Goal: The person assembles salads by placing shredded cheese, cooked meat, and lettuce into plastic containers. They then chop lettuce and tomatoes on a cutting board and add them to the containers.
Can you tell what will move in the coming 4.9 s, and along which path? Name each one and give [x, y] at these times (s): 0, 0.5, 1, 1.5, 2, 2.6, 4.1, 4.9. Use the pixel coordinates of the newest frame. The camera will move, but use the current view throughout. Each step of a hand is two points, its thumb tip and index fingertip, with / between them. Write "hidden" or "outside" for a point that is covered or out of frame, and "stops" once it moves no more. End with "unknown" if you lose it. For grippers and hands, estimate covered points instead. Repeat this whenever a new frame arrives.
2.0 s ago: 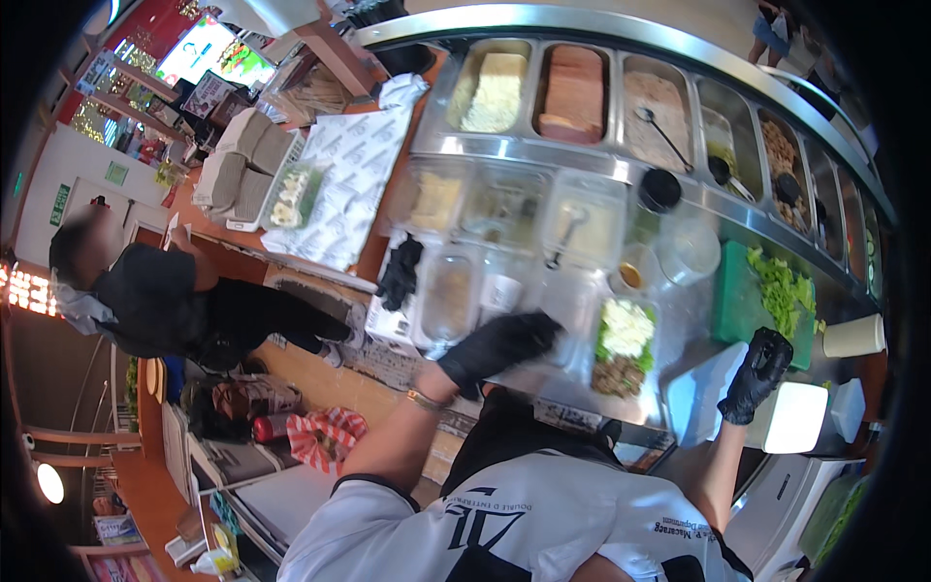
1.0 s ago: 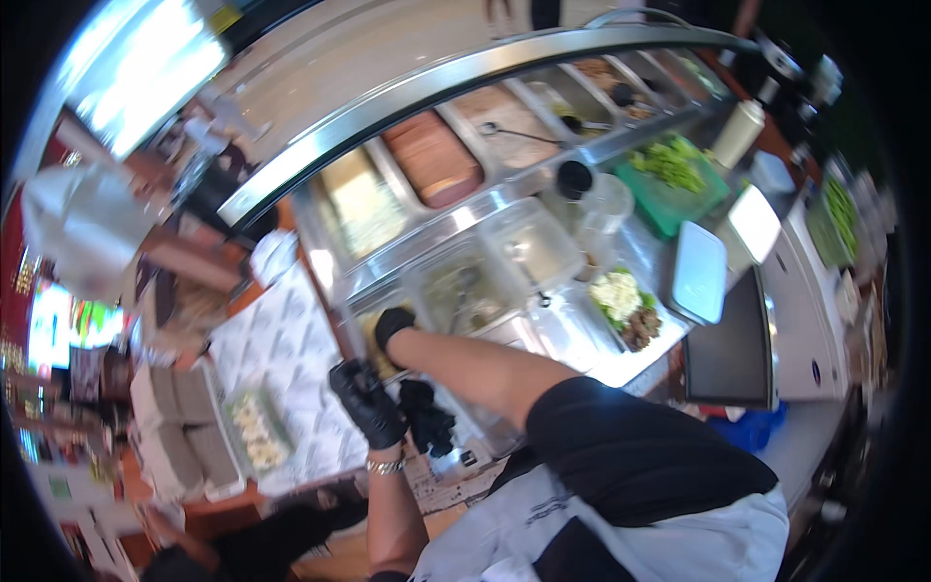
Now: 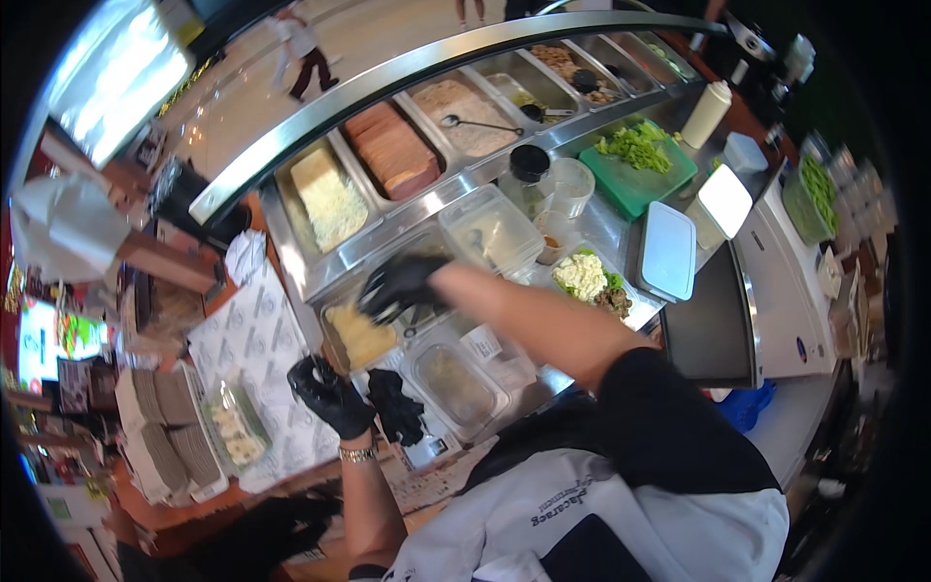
clear cheese tub lid: [323, 343] [317, 339] [340, 321] [344, 309] [350, 312] [345, 322] stops
handful of shredded cheese: [372, 308] [595, 276] [583, 279] [583, 279] [583, 279] hidden hidden hidden
herb shaker jar with black cap: [527, 178] [527, 178] [527, 178] [527, 178] [527, 178] [530, 178] [630, 235] [629, 250]
left hand: [327, 368]/[313, 361] [330, 354]/[325, 350] [358, 355]/[353, 343] [370, 353]/[370, 337] [396, 348]/[387, 330] [398, 341]/[388, 319] [600, 372]/[601, 361] [579, 319]/[581, 316]
right hand: [366, 310]/[355, 306] [606, 279]/[600, 269] [623, 257]/[616, 253] [587, 266]/[590, 260] [601, 262]/[611, 262] [522, 206]/[552, 174] [617, 269]/[597, 256] [633, 253]/[617, 226]

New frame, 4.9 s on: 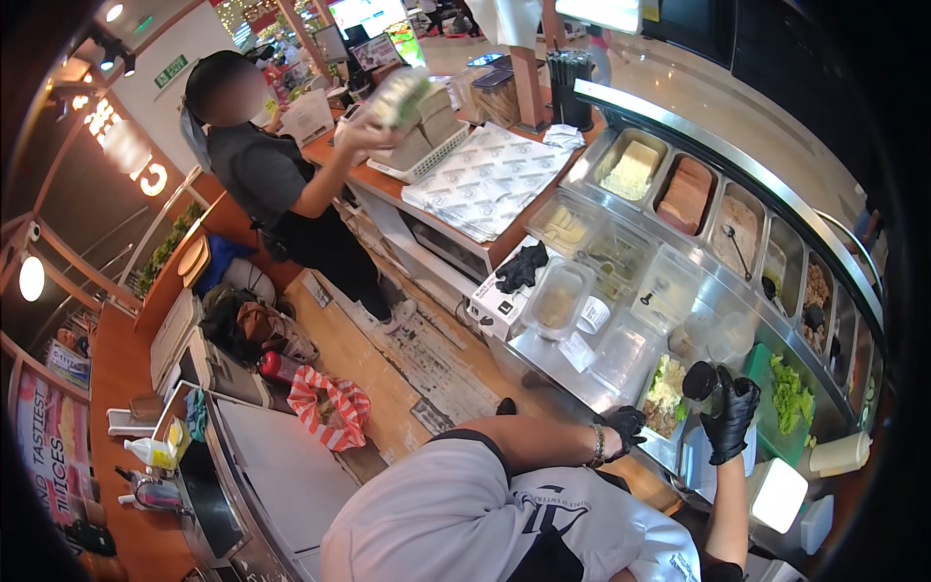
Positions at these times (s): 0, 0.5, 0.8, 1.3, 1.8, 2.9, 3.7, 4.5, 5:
herb shaker jar with black cap: [713, 384] [749, 376] [743, 370] stops
clear salad container lid: hidden hidden hidden hidden [821, 531] hidden [686, 378] [667, 387] [664, 392]
left hand: [635, 413]/[639, 414] [612, 441]/[616, 439] [590, 428]/[598, 428] [793, 465]/[814, 446] unknown
right hand: [709, 411]/[724, 372] [741, 384]/[770, 372] [713, 376]/[766, 381] outside outside [769, 578]/[776, 571] [730, 361]/[726, 345] [680, 366]/[680, 366] [677, 367]/[672, 362]

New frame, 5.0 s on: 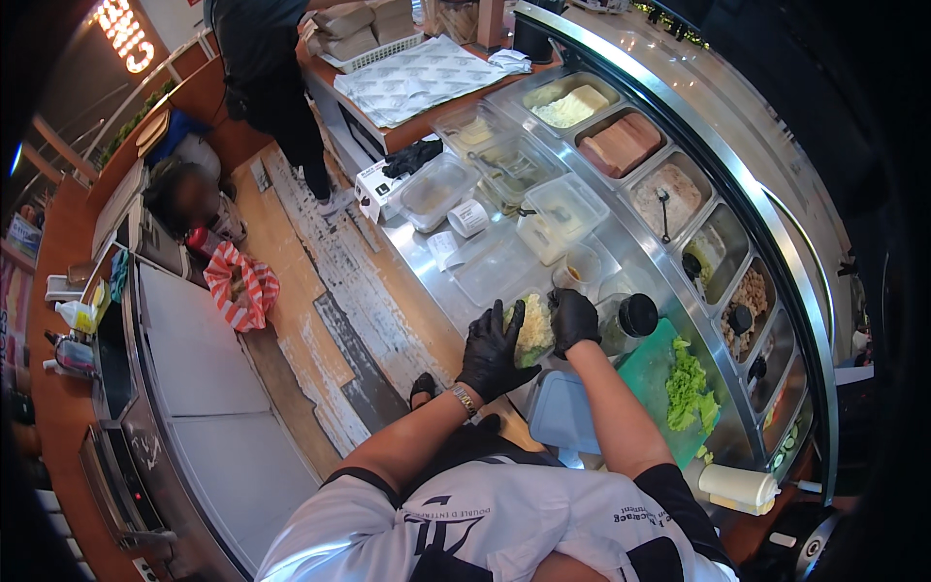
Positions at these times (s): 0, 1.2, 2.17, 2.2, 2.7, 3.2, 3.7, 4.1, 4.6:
clear salad container: [532, 326] [515, 328] [371, 69] [376, 66] [391, 63] [351, 68] [299, 71] [332, 62] [326, 32]
clear salad container lid: [532, 323] [515, 325] [373, 68] [378, 65] [393, 63] [353, 66] [299, 70] [333, 60] [327, 31]
printed order receipt: [467, 218] [467, 218] [474, 224] [477, 221] [476, 145] [459, 90] [360, 55] [313, 47] [299, 33]
left hand: [534, 367]/[518, 302] [471, 333]/[459, 337] [340, 70]/[356, 74] [345, 68]/[360, 73] [361, 64]/[378, 69] [315, 64]/[336, 69] [283, 75]/[284, 76] [310, 60]/[319, 64] [303, 47]/[309, 47]
right hand: [556, 303]/[553, 297] [551, 309]/[540, 290] [482, 231]/[494, 228] [480, 230]/[493, 228] [471, 198]/[490, 187] [479, 136]/[481, 118] [376, 83]/[382, 70] [324, 69]/[329, 60] [301, 51]/[310, 47]

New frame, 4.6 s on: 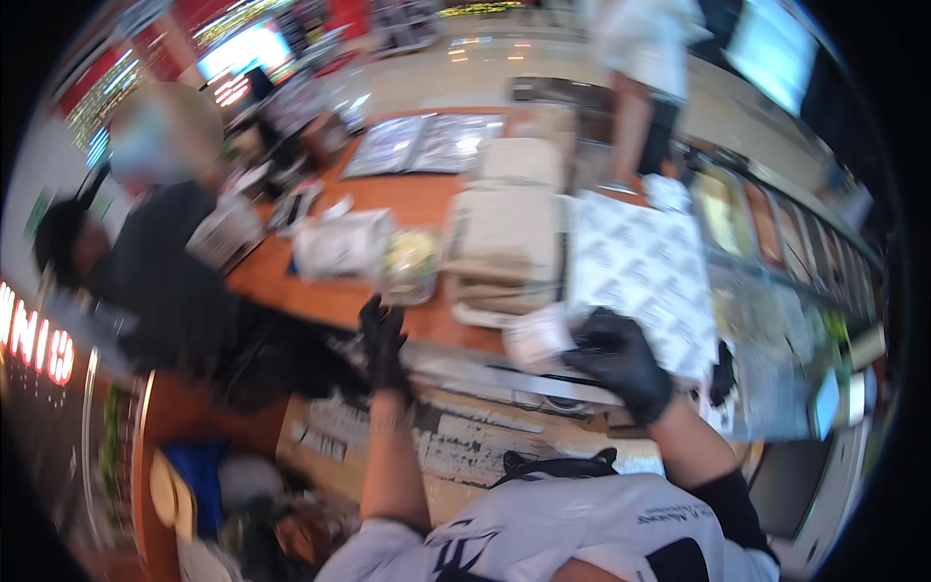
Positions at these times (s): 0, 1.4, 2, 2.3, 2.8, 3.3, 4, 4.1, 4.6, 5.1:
white paper slip: [685, 303] [685, 303] [714, 270] [711, 248] [645, 147] hidden hidden hidden hidden hidden
tub with pale blue lid: [826, 403] [826, 403] [826, 403] [826, 403] [826, 403] [826, 403] [815, 397] [811, 400] [804, 419] [809, 454]
left hand: [400, 316]/[391, 304] [652, 295]/[638, 269] [697, 286]/[704, 249] [699, 267]/[701, 229] [643, 152]/[633, 143] [599, 154]/[592, 147] [799, 407]/[793, 416] [794, 411]/[791, 415] [787, 422]/[778, 422] [794, 447]/[784, 446]
right hand: [560, 367]/[567, 347] [787, 451]/[786, 442] [786, 472]/[785, 467] [791, 458]/[788, 453] [795, 459]/[792, 459] [803, 483]/[802, 483] [840, 402]/[837, 417] [839, 400]/[837, 416] [838, 426]/[829, 427] [779, 483]/[776, 481]

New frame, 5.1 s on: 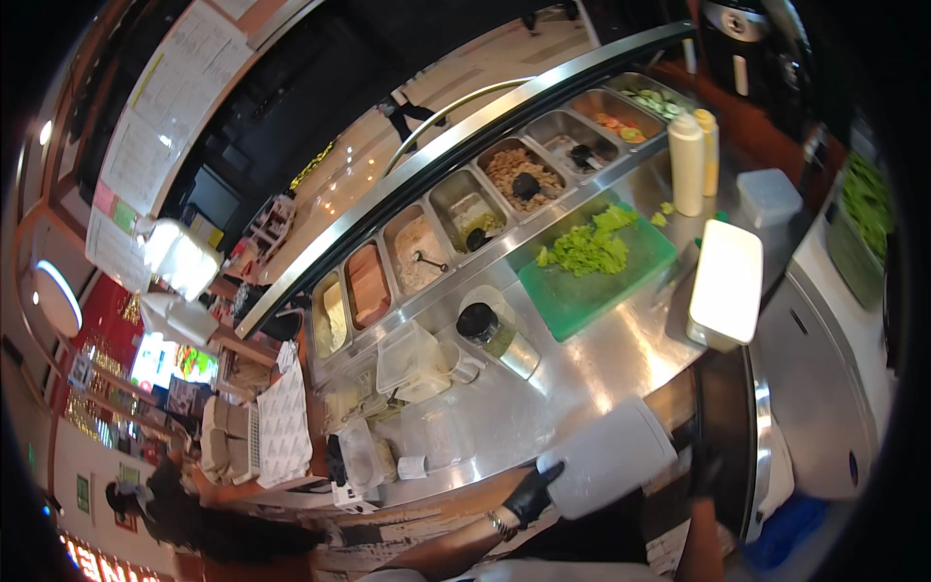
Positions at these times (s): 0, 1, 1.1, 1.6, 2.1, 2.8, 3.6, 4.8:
tub with pale blue lid: [607, 457] [674, 396] [673, 394] [675, 371] hidden hidden hidden hidden
tub with white lid: [726, 284] [726, 284] [726, 284] [726, 284] [726, 284] [728, 263] [729, 235] [723, 405]
left hand: [562, 463]/[570, 457] [512, 474]/[503, 482] [493, 484]/[483, 478] [467, 460]/[454, 449] [485, 452]/[472, 442] [502, 446]/[496, 431] [494, 443]/[496, 435] [496, 447]/[495, 442]
right hand: [698, 449]/[699, 443] [713, 399]/[706, 393] [713, 403]/[705, 395] [706, 395]/[708, 380] [658, 327]/[653, 316] [617, 282]/[616, 277] [685, 295]/[747, 307] [731, 480]/[764, 442]

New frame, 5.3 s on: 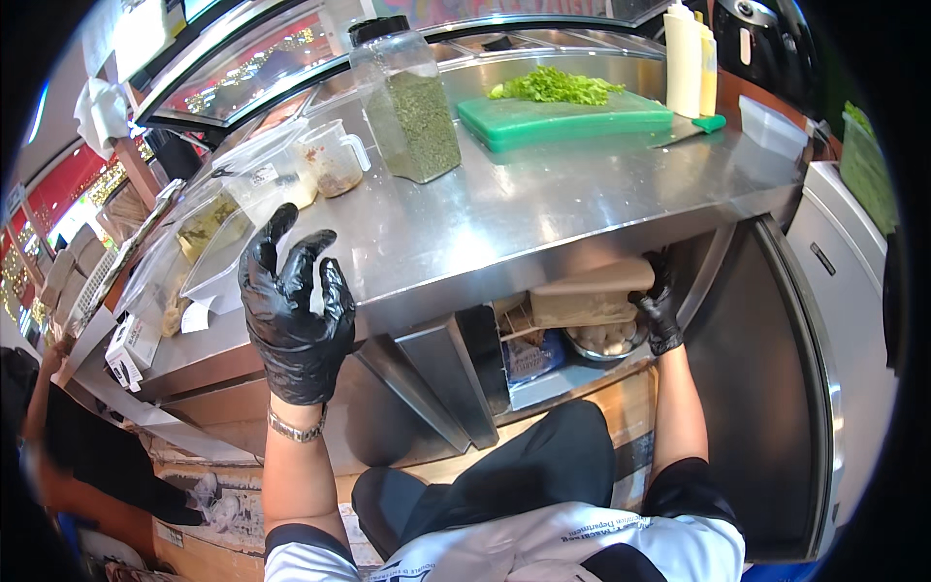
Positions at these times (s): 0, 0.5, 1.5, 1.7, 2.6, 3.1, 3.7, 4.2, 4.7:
pile of chopped lettuce: [556, 87] [556, 87] [556, 87] [556, 87] [561, 112] [550, 102] [340, 253] hidden hidden
left hand: [322, 269]/[326, 236] [327, 283]/[325, 234] [237, 316]/[241, 294] [267, 321]/[268, 321] [557, 148]/[515, 117] [559, 106]/[544, 100] [352, 301]/[293, 256] [411, 86]/[423, 64] [784, 56]/[785, 46]
right hand: [627, 294]/[648, 250] [595, 291]/[603, 276] [746, 481]/[764, 476] [787, 528]/[804, 425] [605, 137]/[573, 89] [550, 118]/[539, 100] [347, 243]/[299, 253] [619, 195]/[595, 178] [863, 424]/[845, 422]

